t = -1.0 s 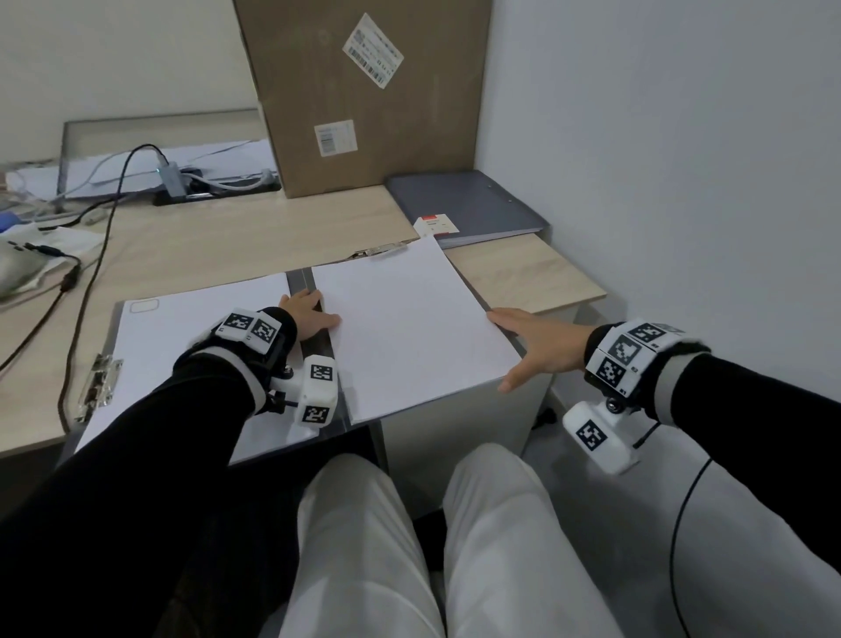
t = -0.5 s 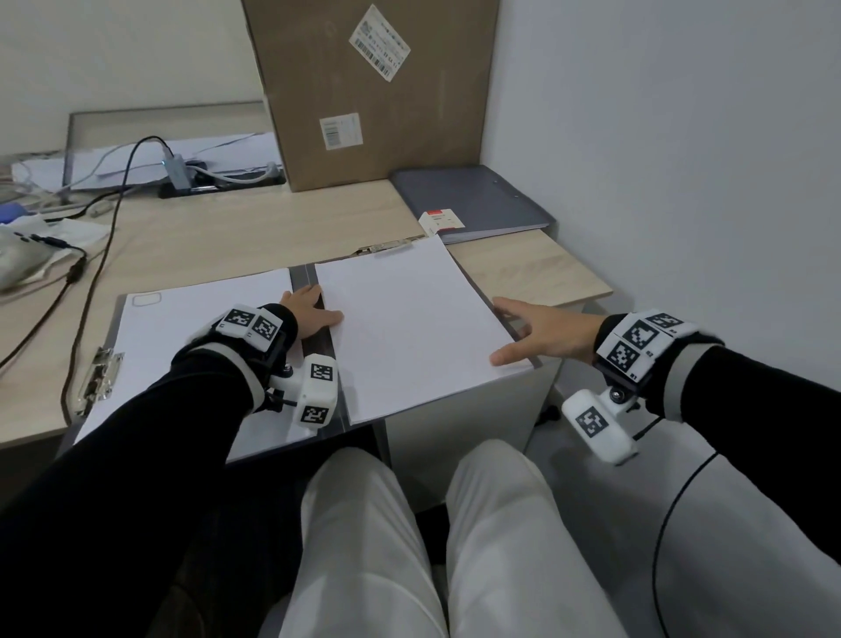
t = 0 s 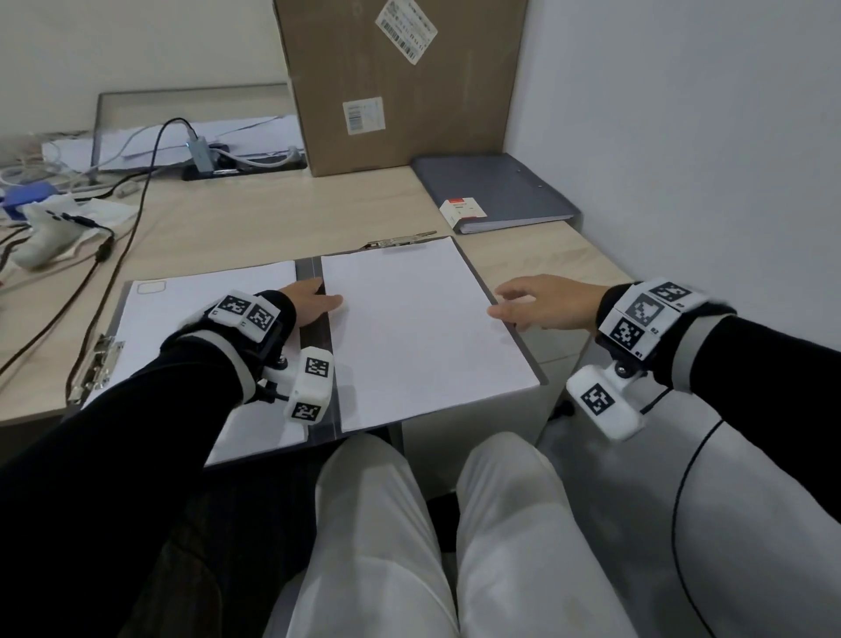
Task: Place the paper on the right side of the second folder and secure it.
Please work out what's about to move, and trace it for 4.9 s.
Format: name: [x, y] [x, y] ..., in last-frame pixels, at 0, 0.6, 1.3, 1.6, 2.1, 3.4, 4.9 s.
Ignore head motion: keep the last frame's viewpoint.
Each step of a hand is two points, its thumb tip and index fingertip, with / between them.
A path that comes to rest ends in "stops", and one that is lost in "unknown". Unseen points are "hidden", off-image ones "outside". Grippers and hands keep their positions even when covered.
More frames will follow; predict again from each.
grey clip folder: [315, 342] [315, 342] [315, 342] [315, 342] [315, 342] [315, 342] [396, 281]
white paper sheets: [420, 329] [425, 335] [425, 335] [425, 335] [425, 335] [425, 335] [484, 253]
left hand: [341, 298]/[326, 294] [393, 223]/[393, 213] [393, 207]/[398, 212] [373, 237]/[368, 229] [366, 254]/[360, 242] [359, 240]/[347, 232] [293, 290]/[282, 261]
right hand: [487, 307]/[494, 289] [418, 285]/[442, 240] [420, 292]/[441, 243] [420, 292]/[440, 243] [420, 294]/[440, 245] [442, 255]/[457, 253] [541, 245]/[542, 219]

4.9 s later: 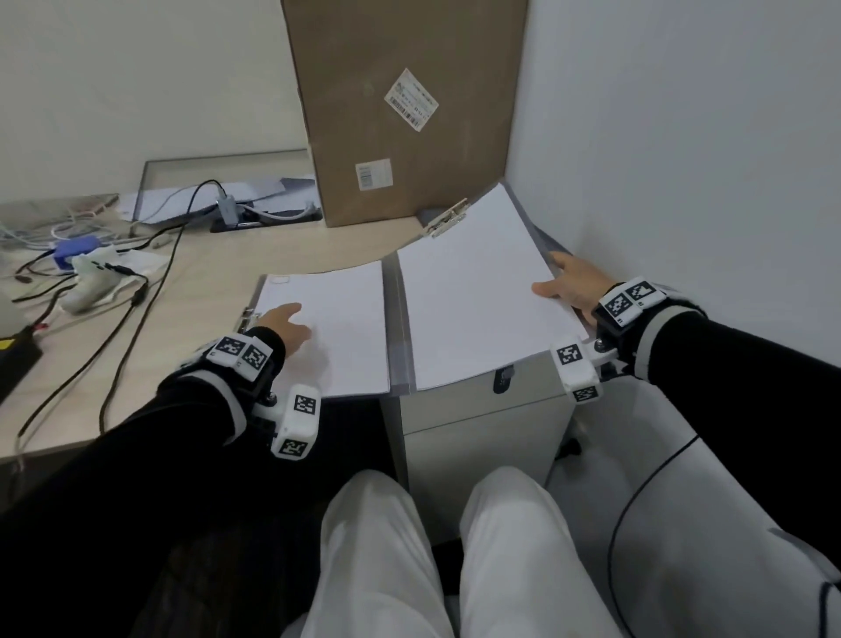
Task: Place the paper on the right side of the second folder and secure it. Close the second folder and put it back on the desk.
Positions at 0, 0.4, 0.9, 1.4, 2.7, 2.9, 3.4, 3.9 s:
grey clip folder: [398, 322] [397, 320] [399, 315] [403, 312] [473, 224] [479, 224] [496, 229] [488, 229]
white paper sheets: [480, 296] [476, 290] [475, 283] [463, 276] hidden hidden hidden hidden
left hand: [305, 331]/[297, 305] [286, 345]/[244, 329] [271, 255]/[249, 265] [422, 209]/[389, 170] [408, 266]/[413, 277] [428, 254]/[433, 260] [469, 245]/[467, 252] [461, 242]/[449, 260]
right hand: [532, 289]/[533, 265] [522, 284]/[527, 261] [519, 266]/[519, 254] [512, 212]/[491, 230] [529, 235]/[521, 211] [533, 230]/[532, 222] [554, 242]/[557, 241] [532, 233]/[544, 249]

